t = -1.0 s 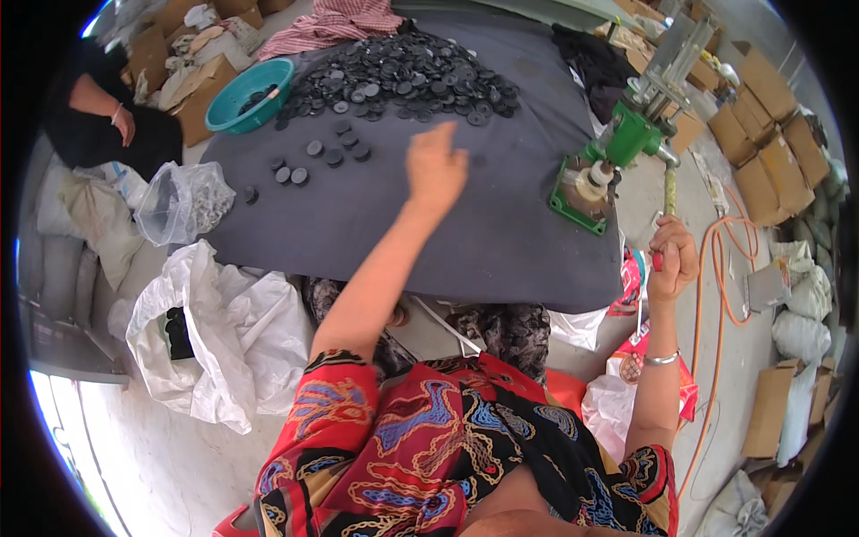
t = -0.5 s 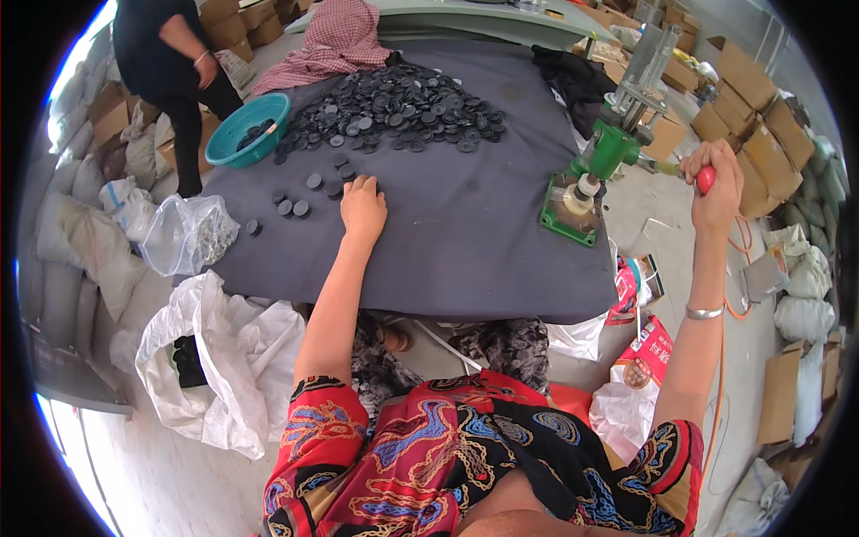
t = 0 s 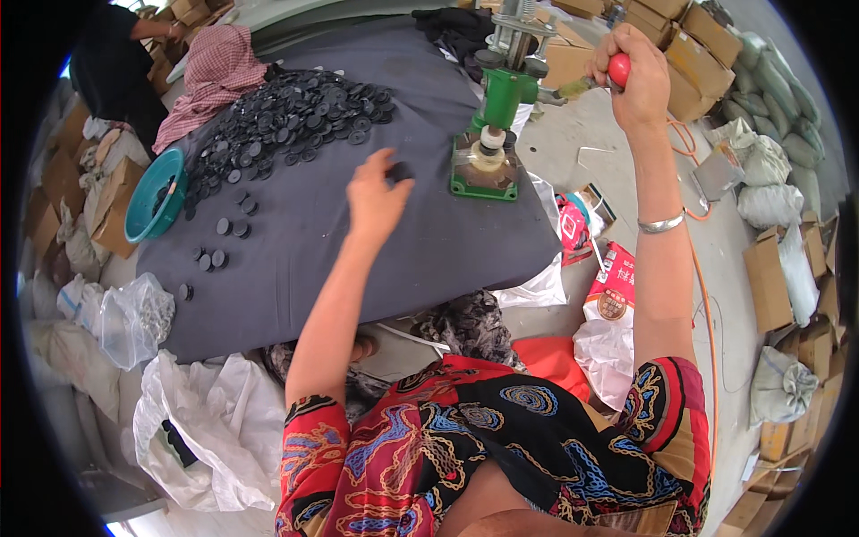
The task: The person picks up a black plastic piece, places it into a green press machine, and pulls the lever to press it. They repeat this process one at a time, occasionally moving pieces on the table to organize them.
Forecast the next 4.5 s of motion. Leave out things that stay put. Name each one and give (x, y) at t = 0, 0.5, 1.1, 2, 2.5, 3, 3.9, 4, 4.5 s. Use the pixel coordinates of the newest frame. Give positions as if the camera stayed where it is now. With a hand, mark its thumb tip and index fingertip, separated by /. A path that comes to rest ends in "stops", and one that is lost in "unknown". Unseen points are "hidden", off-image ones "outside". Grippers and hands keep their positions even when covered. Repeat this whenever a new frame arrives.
press lever with red knob: (585, 85) (589, 88) (571, 156) (584, 97) (586, 81) (587, 90) (574, 103) (577, 101) (583, 79)
round black plastic piece: (399, 172) (483, 149) hidden hidden hidden hidden hidden hidden hidden
round black plastic piece: (240, 228) (240, 228) (240, 228) (381, 180) (478, 159) (487, 151) hidden hidden hidden
round black plastic piece: (250, 205) (250, 205) (250, 205) (250, 205) (250, 205) (250, 205) (253, 203) (253, 200) (419, 168)
left hand: (403, 183)/(386, 151) (491, 160)/(469, 121) (396, 170)/(381, 144) (271, 221)/(263, 213) (479, 171)/(468, 135) (494, 158)/(471, 124) (263, 204)/(247, 202) (265, 204)/(249, 200) (424, 178)/(407, 149)
right hand: (621, 35)/(613, 52) (624, 38)/(617, 54) (583, 192)/(576, 198) (640, 58)/(639, 73) (619, 28)/(612, 47) (624, 45)/(617, 64) (624, 76)/(622, 96) (626, 70)/(624, 89) (617, 25)/(608, 41)

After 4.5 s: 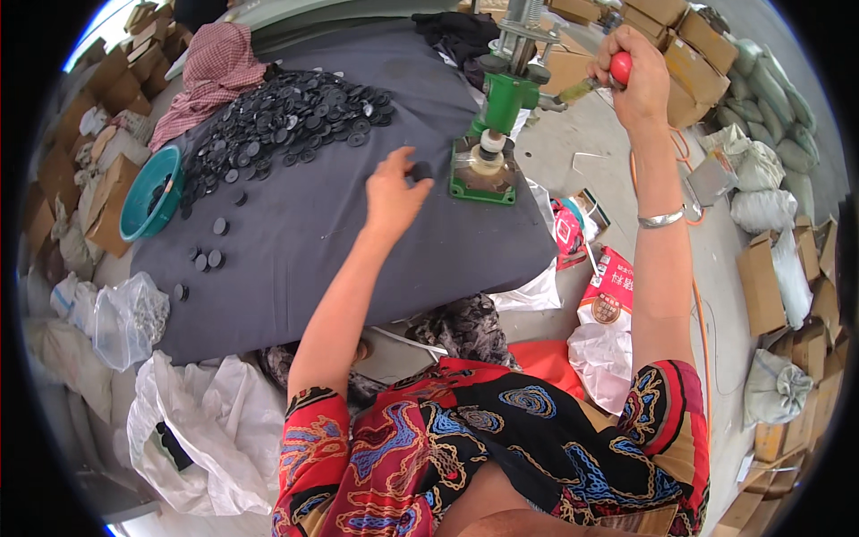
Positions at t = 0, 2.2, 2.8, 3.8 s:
press lever with red knob: (585, 86) (581, 84) (586, 89) (583, 110)
round black plastic piece: (239, 197) (432, 166) (484, 155) hidden
left hand: (424, 181)/(408, 151) (433, 176)/(419, 141) (492, 162)/(468, 127) (234, 220)/(219, 217)
right hand: (621, 35)/(611, 49) (621, 34)/(615, 51) (628, 37)/(618, 55) (628, 80)/(623, 101)

